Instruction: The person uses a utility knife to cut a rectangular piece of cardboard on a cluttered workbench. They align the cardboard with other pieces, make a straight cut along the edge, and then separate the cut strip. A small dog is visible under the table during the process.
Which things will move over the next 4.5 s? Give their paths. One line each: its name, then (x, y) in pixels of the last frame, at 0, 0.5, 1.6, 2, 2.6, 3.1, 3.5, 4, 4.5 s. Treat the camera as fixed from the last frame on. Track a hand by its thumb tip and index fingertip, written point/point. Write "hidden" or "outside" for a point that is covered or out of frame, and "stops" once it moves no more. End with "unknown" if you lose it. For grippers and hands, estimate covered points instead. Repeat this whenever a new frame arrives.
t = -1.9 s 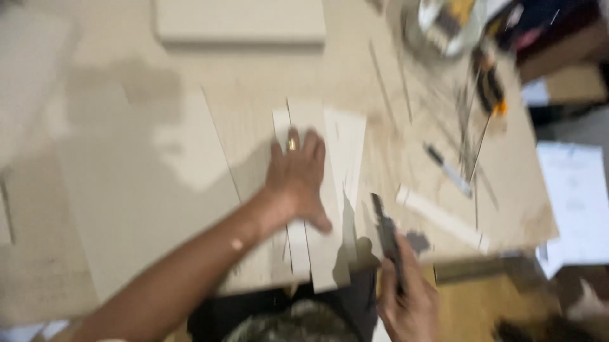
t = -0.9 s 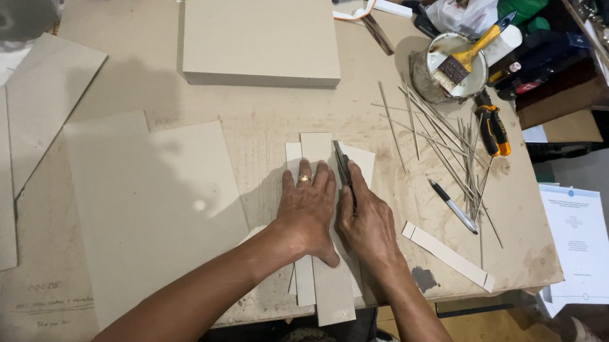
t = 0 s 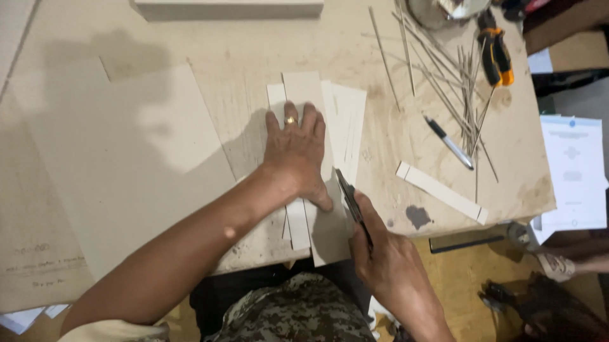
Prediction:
black utility knife: (353, 206) (364, 283) (336, 116) (333, 111) (349, 184) (359, 269) (363, 283) (366, 163) (334, 119)
right hand: (354, 234)/(358, 192) (364, 317)/(371, 270) (339, 135)/(341, 106) (336, 126)/(334, 99) (351, 211)/(354, 169) (361, 300)/(368, 255) (364, 317)/(370, 272) (362, 191)/(371, 154) (338, 139)/(338, 109)

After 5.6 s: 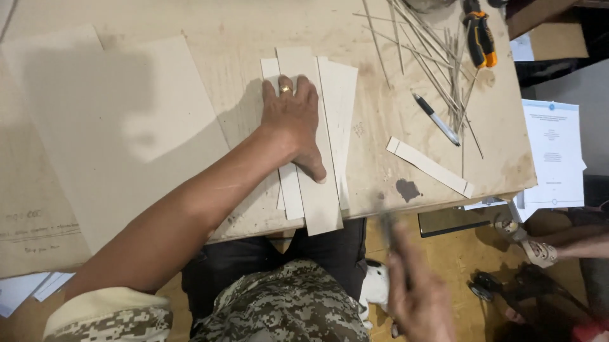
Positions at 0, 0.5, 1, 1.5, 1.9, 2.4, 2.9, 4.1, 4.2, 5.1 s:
black utility knife: (392, 242) (369, 166) (393, 164) (400, 172) (376, 193) (378, 148) (367, 149) stops
narrow cardboard strip: hidden (361, 123) (351, 112) (355, 114) (304, 167) (261, 177) (261, 173) (285, 188) (284, 190) (248, 203)
left hand: (320, 185)/(311, 89) (361, 244)/(360, 222) unknown
right hand: (388, 258)/(390, 213) (341, 192)/(386, 151) (359, 189)/(416, 157) (364, 195)/(420, 159) (348, 240)/(386, 180) (377, 167)/(383, 144) (374, 171)/(381, 145) (382, 202)/(383, 187) (384, 204)/(384, 188) (362, 217)/(357, 205)

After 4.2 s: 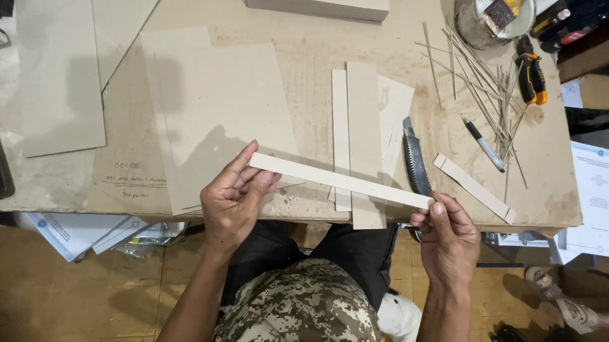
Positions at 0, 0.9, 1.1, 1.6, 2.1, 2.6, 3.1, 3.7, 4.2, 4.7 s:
narrow cardboard strip: (342, 181) (304, 190) (302, 191) (300, 193) (298, 192) (298, 200) (347, 3) (361, 6) stops
wide cardboard strip: (365, 145) (365, 145) (365, 145) (365, 145) (365, 145) (365, 145) (365, 145) (365, 145) (360, 158) (271, 124)
left hand: (270, 179)/(253, 145) (305, 185)/(306, 170) (302, 187)/(303, 172) (297, 189)/(299, 175) (295, 188)/(297, 175) (302, 195)/(310, 186) (274, 212)/(278, 193) (306, 218)/(311, 201) (347, 226)/(330, 191) (290, 194)/(264, 168)
right hand: (434, 207)/(434, 194) (409, 218)/(405, 208) (408, 218)/(403, 208) (405, 217)/(398, 207) (403, 216)/(396, 206) (389, 224)/(397, 204) (408, 51)/(403, 58) (413, 203)/(410, 199) (385, 244)/(388, 225) (416, 170)/(421, 156)

